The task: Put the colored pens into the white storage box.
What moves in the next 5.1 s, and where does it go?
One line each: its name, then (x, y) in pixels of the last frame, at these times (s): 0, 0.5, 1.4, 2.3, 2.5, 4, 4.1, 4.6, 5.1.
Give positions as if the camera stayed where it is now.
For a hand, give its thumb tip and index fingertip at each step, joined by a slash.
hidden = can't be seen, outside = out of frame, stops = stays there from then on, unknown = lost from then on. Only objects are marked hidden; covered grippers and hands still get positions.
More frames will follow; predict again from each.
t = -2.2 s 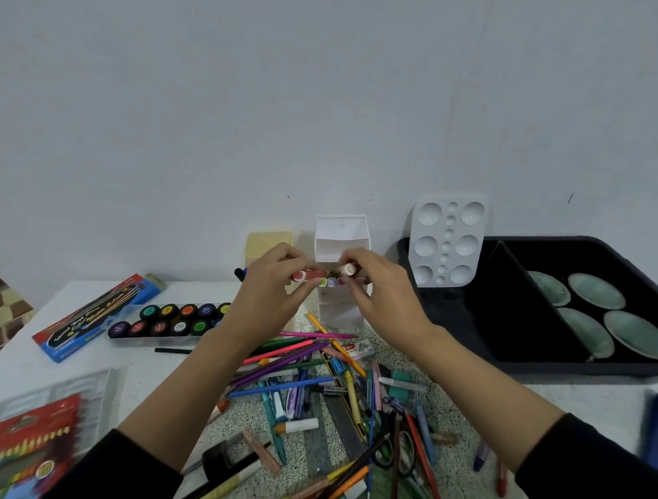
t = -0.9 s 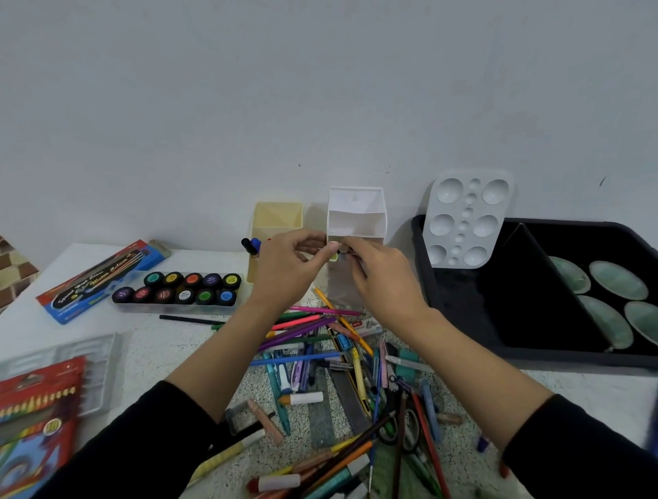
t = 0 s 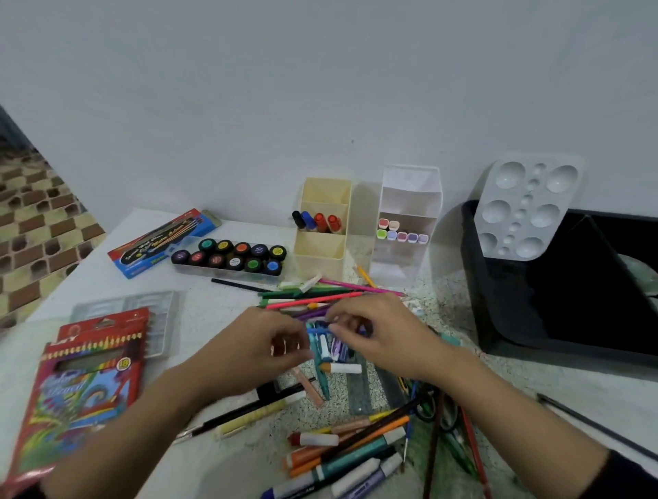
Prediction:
pale yellow marker: (252, 417) (280, 400) (305, 346) (311, 315) (317, 296) (406, 234) (405, 232) (407, 226) (406, 225)
orange marker: (321, 450) (297, 456) (304, 460) (333, 373) (353, 328) (426, 233) (423, 231) (419, 226) (416, 227)
left hand: (316, 354)/(308, 356) (269, 415)/(270, 413) (304, 354)/(300, 354) (319, 314)/(318, 309) (329, 297)/(326, 291) (399, 238)/(401, 221) (388, 229)/(388, 203) (403, 218)/(388, 190) (403, 221)/(386, 194)
right hand: (331, 322)/(324, 321) (309, 446)/(313, 418) (316, 469)/(320, 448) (336, 383)/(343, 377) (355, 347)/(363, 337) (417, 237)/(418, 225) (415, 235)/(415, 226) (414, 228)/(414, 225) (419, 224)/(416, 225)

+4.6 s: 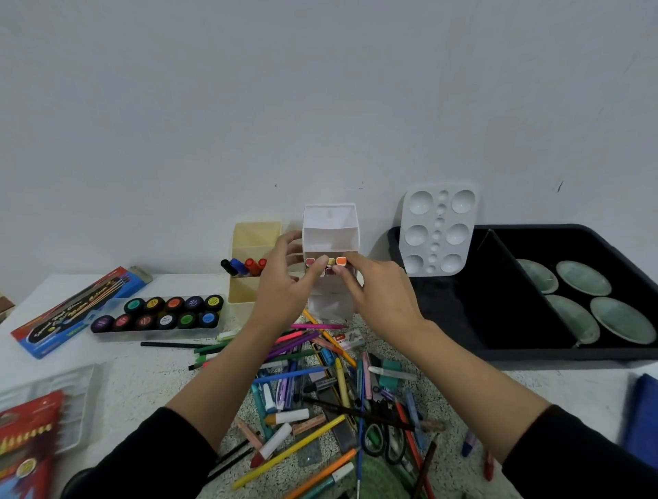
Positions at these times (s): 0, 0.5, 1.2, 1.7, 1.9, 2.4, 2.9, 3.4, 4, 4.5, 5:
teal marker: (325, 483) (325, 483) (325, 483) (325, 483) (325, 483) (287, 474) (288, 426) (308, 278) (317, 273) (294, 258) (289, 256)
purple marker: outside outside outside outside outside outside (310, 446) (363, 251) (372, 264) (364, 260) (358, 256)
left hand: (325, 256)/(308, 231) (327, 258)/(308, 234) (299, 371)/(297, 371) outside outside (281, 478)/(280, 455) (282, 421)/(282, 411) (299, 265)/(302, 261) (316, 264)/(308, 257) (300, 250)/(283, 247) (307, 258)/(286, 253)
right hand: (336, 264)/(338, 261) (340, 260)/(340, 260) (331, 412)/(335, 416) outside outside (307, 498)/outside (314, 444)/(312, 440) (364, 270)/(358, 237) (356, 262)/(373, 255) (347, 264)/(363, 263) (338, 263)/(361, 261)

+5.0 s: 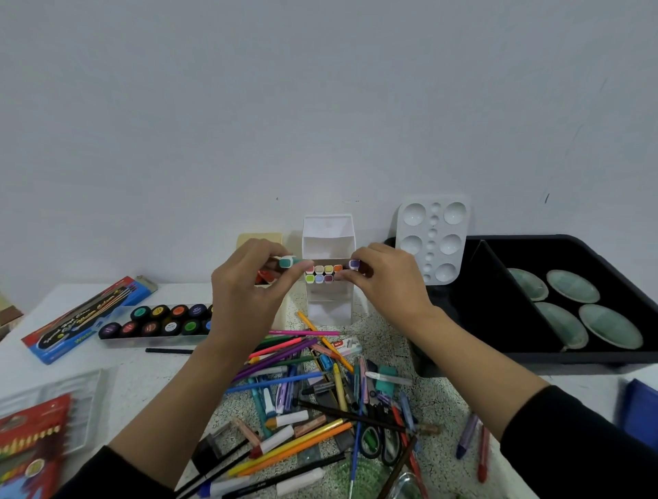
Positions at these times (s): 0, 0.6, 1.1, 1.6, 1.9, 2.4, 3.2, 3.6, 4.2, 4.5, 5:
teal marker: (288, 262) (302, 263) (303, 263) (305, 261) stops
left hand: (305, 265)/(285, 260) (310, 269)/(300, 260) (310, 270)/(304, 253) (309, 268)/(307, 254) (309, 264)/(295, 235) (307, 255)/(305, 251) (309, 261)/(308, 262) (309, 260)/(307, 262) (255, 370)/(266, 366) (251, 415)/(275, 387) (260, 410)/(272, 401)
right hand: (335, 270)/(356, 268) (343, 273)/(348, 268) (335, 268)/(332, 262) (337, 263)/(334, 269) (344, 265)/(335, 270) (338, 268)/(332, 271) (345, 270)/(333, 270) (346, 270)/(332, 270) (316, 349)/(307, 347) (286, 410)/(277, 400) (298, 401)/(289, 393)

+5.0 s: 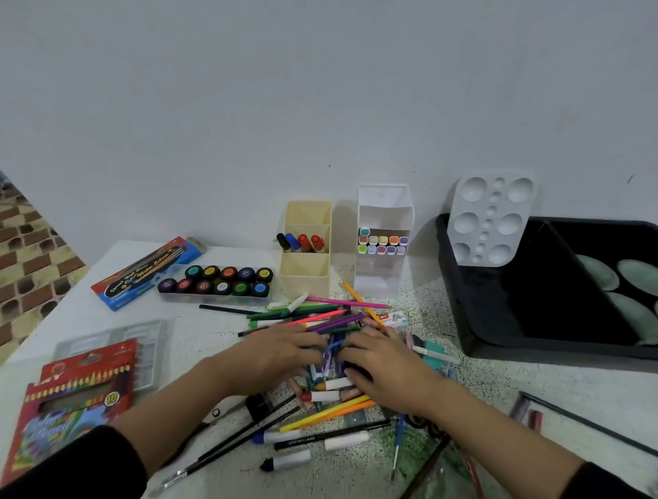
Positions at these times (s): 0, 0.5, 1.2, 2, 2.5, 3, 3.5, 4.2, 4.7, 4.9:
blue marker: hidden hidden (309, 348) (360, 229) (362, 230) (374, 232) stops
left hand: (309, 371)/(321, 364) (309, 369)/(325, 359) (315, 356)/(323, 347) (370, 226)/(358, 220) (379, 231)/(366, 228) (389, 236)/(375, 229) (397, 238)/(382, 221) (388, 230)/(380, 223) (376, 227)/(376, 222) (375, 228)/(378, 221)
right hand: (346, 367)/(337, 358) (357, 362)/(348, 349) (368, 361)/(361, 351) (403, 241)/(396, 220) (414, 246)/(394, 230) (416, 243)/(391, 235) (410, 241)/(391, 235) stops

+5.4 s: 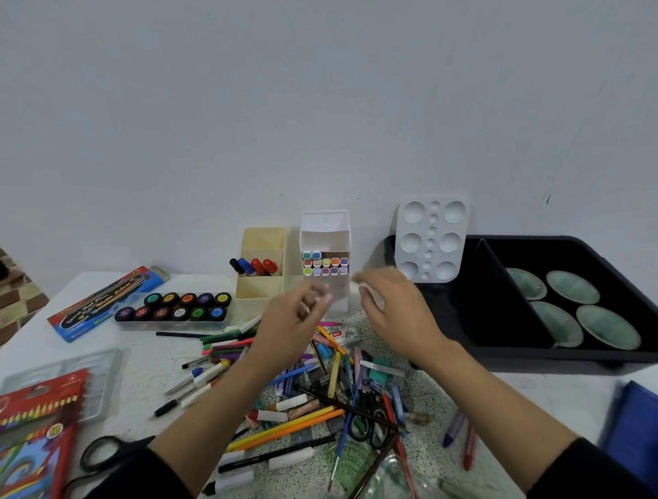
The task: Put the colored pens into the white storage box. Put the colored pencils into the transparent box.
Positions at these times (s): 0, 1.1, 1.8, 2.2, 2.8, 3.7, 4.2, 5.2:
pink crayon: hidden hidden (118, 370) (18, 373) hidden hidden hidden (77, 396)
white crayon: hidden hidden (202, 354) (86, 367) (108, 361) (138, 353) (145, 359) (157, 355)
translucent slotted plastic tray: (70, 383) (70, 383) (70, 383) (95, 381) (130, 384) (133, 380) (121, 376) (100, 377)
left hand: (330, 296)/(331, 296) (347, 333)/(345, 337) (133, 345)/(141, 352) (32, 353)/(43, 370) (52, 341)/(58, 345) (110, 355)/(102, 367) (123, 348)/(120, 358) (111, 363)/(96, 382)
right hand: (363, 290)/(351, 280) (385, 359)/(387, 363) (206, 354)/(210, 356) (92, 367)/(102, 364) (133, 373)/(144, 368) (141, 357)/(157, 362) (140, 365)/(165, 371) (165, 357)/(172, 365)

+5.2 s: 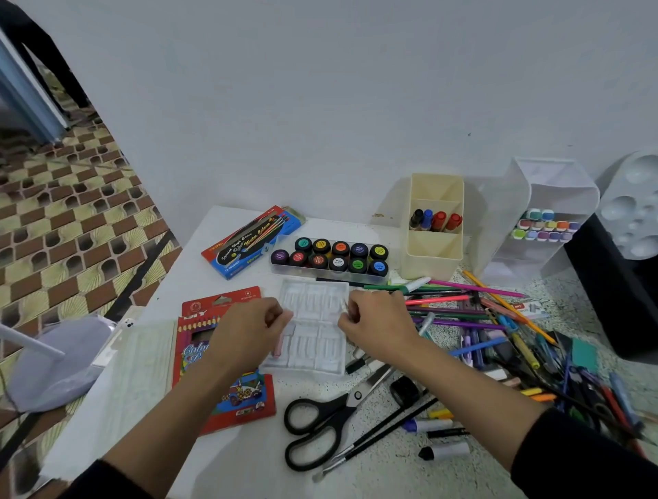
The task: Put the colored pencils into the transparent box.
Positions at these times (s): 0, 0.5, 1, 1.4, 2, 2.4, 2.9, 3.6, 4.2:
pink crayon: (279, 341) (284, 348) (274, 362) (273, 358) (265, 356) (267, 354) (267, 354) (267, 354) hidden
white crayon: (345, 308) (346, 309) (293, 333) (283, 344) (274, 345) (278, 353) (278, 353) hidden hidden
short blue and white crayon: hidden hidden hidden hidden hidden hidden (374, 335) (391, 292) (649, 406)
short yellow and white crayon: hidden hidden (387, 336) (387, 336) (387, 336) (387, 336) (388, 337) (415, 307) outside
left hand: (289, 308)/(278, 325) (290, 313)/(281, 328) (288, 331)/(279, 321) (281, 358)/(283, 326) (268, 358)/(272, 327) (269, 356)/(275, 336) (378, 338)/(366, 337) (391, 297)/(389, 304) (650, 405)/(650, 413)
right hand: (342, 309)/(357, 320) (341, 304)/(351, 307) (290, 334)/(308, 345) (279, 337)/(292, 348) (274, 360)/(279, 360) (301, 332)/(293, 329) (394, 333)/(391, 330) (413, 311)/(410, 306) outside

